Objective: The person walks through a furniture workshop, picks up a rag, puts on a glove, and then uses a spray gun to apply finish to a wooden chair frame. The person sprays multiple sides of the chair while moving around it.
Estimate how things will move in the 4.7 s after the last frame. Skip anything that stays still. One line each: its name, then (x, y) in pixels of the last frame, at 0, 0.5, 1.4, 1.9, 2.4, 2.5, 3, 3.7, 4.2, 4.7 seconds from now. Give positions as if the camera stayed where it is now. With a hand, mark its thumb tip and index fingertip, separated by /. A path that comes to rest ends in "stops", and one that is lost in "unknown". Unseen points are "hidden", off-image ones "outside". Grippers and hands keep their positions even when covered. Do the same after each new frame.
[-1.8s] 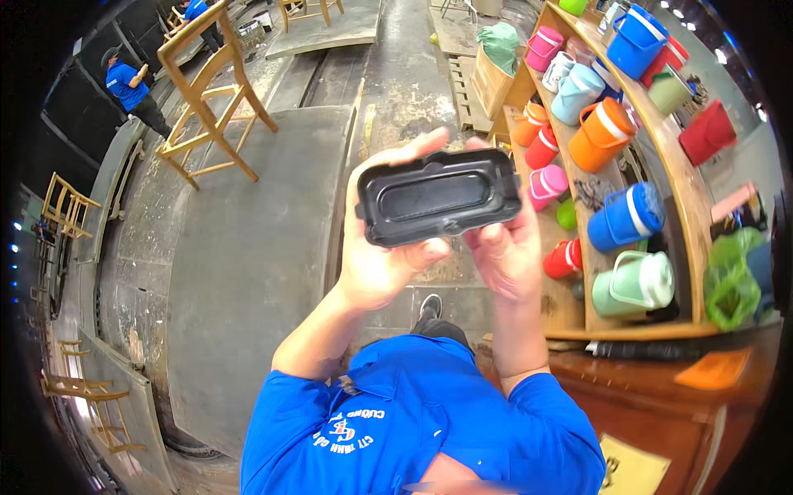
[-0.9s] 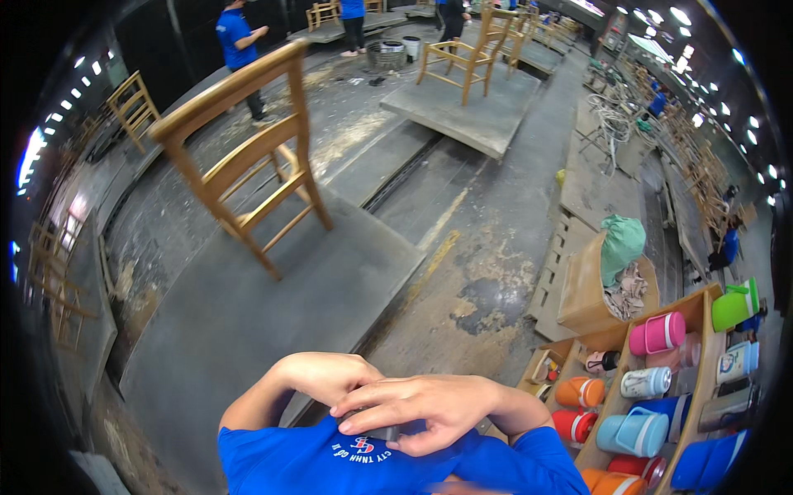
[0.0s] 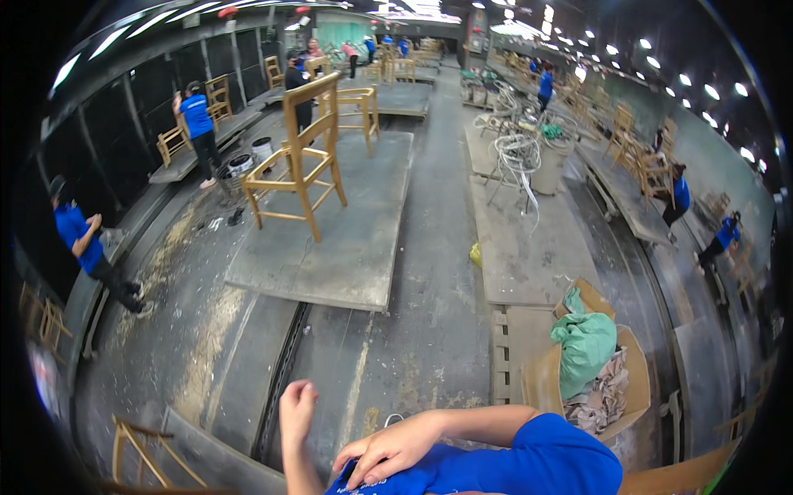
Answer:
small black electronic device: (348, 471) (375, 320) stops
left hand: (311, 386)/(312, 384) (379, 308)/(375, 312) (402, 166)/(401, 170) (403, 175)/(401, 175) (415, 137)/(414, 138) (421, 128)/(421, 130) (424, 124)/(423, 127) (437, 89)/(437, 91) (441, 83)/(442, 86) (448, 79)/(449, 81)
right hand: (373, 484)/(355, 488) (484, 209)/(463, 213) (473, 155)/(471, 161) (451, 119)/(449, 125) (479, 162)/(480, 162) (479, 160)/(480, 162) (465, 118)/(465, 121) (468, 114)/(469, 117) (444, 86)/(440, 84) (447, 80)/(446, 78)

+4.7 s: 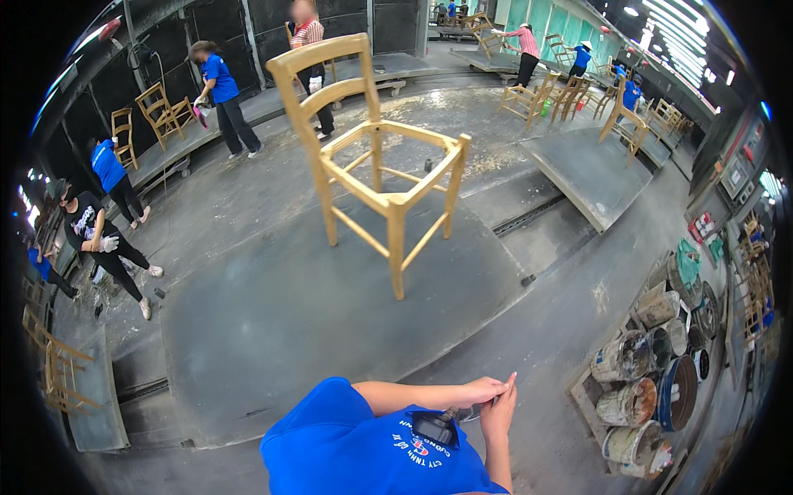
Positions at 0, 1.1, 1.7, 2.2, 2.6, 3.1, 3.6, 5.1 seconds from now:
small black electronic device: (435, 428) (435, 428) (435, 428) (435, 428) (435, 428) (435, 428) (435, 428) (534, 143)
left hand: (510, 386)/(512, 394) (600, 271)/(603, 273) (603, 253)/(605, 255) (604, 256)/(605, 259) (613, 258)/(613, 263) (645, 264)/(644, 269) (661, 259)/(661, 264) (596, 224)/(598, 226)
right hand: (491, 395)/(514, 374) (600, 275)/(604, 258) (603, 258)/(605, 240) (605, 262)/(607, 244) (614, 262)/(620, 245) (652, 280)/(659, 276) (664, 294)/(665, 298) (637, 132)/(632, 136)

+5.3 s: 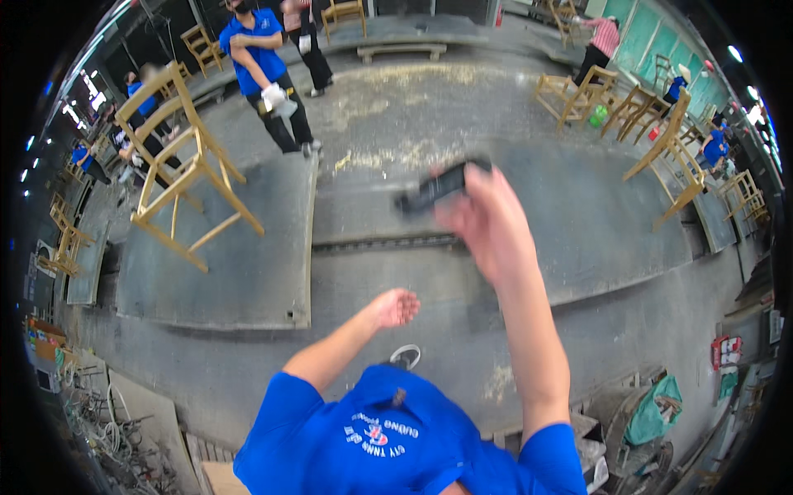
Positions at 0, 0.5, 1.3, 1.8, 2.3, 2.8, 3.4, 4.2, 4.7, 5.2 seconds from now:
small black electronic device: (446, 184) (421, 426) (457, 317) (479, 286) stops
left hand: (405, 292)/(413, 296) (512, 324)/(513, 331) (610, 415)/(599, 420) (566, 466)/(557, 469) (568, 460)/(559, 464) (600, 450)/(591, 457) (578, 475)/(564, 477) (539, 486)/(535, 487) (549, 487)/(543, 479) outside
right hand: (474, 172)/(460, 164) (546, 477)/(559, 448) (625, 448)/(639, 424) outside outside (523, 491)/(521, 482) (531, 480)/(535, 477) (545, 483)/(546, 483) (505, 479)/(502, 476) outside

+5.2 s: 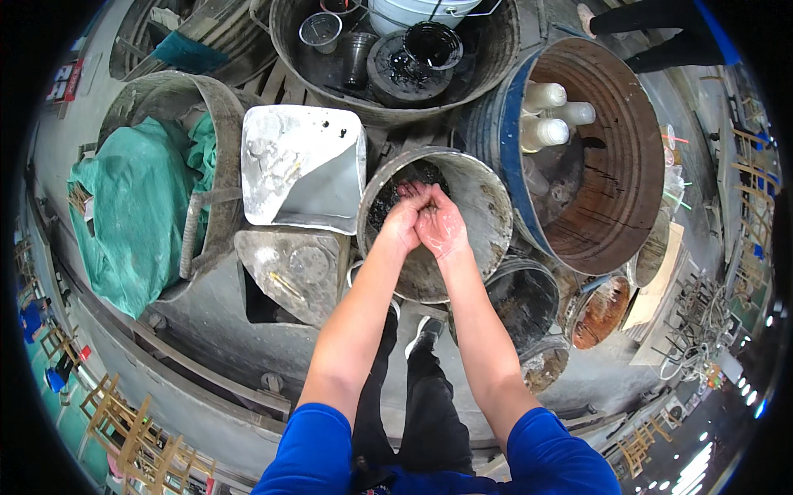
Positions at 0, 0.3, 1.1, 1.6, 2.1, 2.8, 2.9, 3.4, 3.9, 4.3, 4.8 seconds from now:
left hand: (423, 188)/(427, 185) (421, 182)/(435, 187) (387, 184)/(389, 196) (387, 194)/(400, 197) (425, 180)/(441, 188) (438, 235)/(438, 215) (438, 231)/(437, 223) (412, 201)/(406, 198) (390, 197)/(402, 199) (428, 173)/(444, 183) (301, 262)/(328, 249)
right hand: (431, 185)/(413, 179) (427, 191)/(420, 186) (412, 193)/(410, 191) (407, 187)/(395, 189) (426, 185)/(428, 179) (420, 204)/(416, 206) (423, 201)/(421, 201) (435, 175)/(425, 179) (407, 192)/(393, 195) (432, 195)/(422, 188) (325, 336)/(299, 305)

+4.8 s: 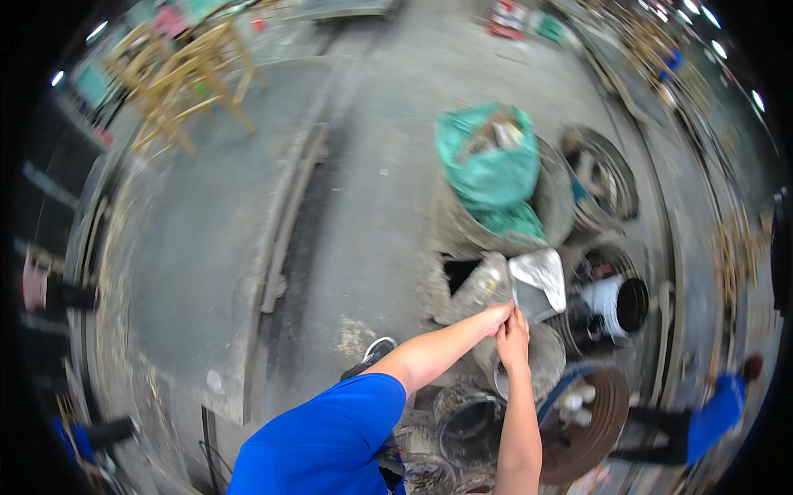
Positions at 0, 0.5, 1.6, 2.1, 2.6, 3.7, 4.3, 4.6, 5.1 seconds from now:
left hand: (514, 300)/(518, 313) (244, 286)/(246, 287) (255, 326)/(262, 325) (272, 196)/(275, 204) (347, 118)/(351, 127) (359, 20)/(360, 23) outside outside outside
right hand: (503, 323)/(515, 306) (459, 241)/(461, 239) (463, 38)/(465, 37) (477, 46)/(477, 49) (430, 5)/(431, 9) (480, 7)/(480, 8) (476, 9)/(477, 12) outside outside

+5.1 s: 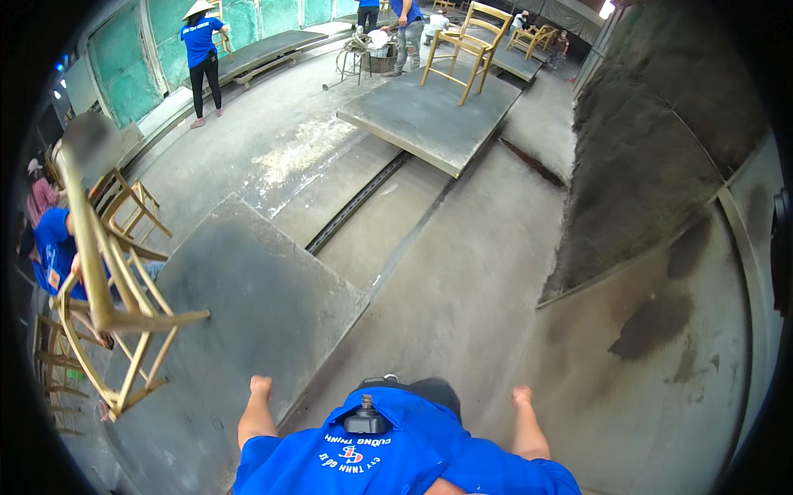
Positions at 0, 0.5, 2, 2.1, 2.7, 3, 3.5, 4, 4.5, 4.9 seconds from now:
left hand: (269, 384)/(271, 387) (282, 303)/(276, 308) (234, 129)/(232, 138) (237, 123)/(235, 133) (314, 56)/(311, 60) (338, 49)/(336, 54) (384, 32)/(385, 36) (401, 29)/(402, 32) stops
right hand: (514, 393)/(515, 389) (502, 288)/(502, 291) (363, 95)/(366, 98) (365, 94)/(368, 98) (390, 83)/(392, 88) (412, 66)/(413, 69) (433, 70)/(432, 72) (459, 54)/(458, 56) (470, 46)/(470, 48) (461, 39)/(462, 40)

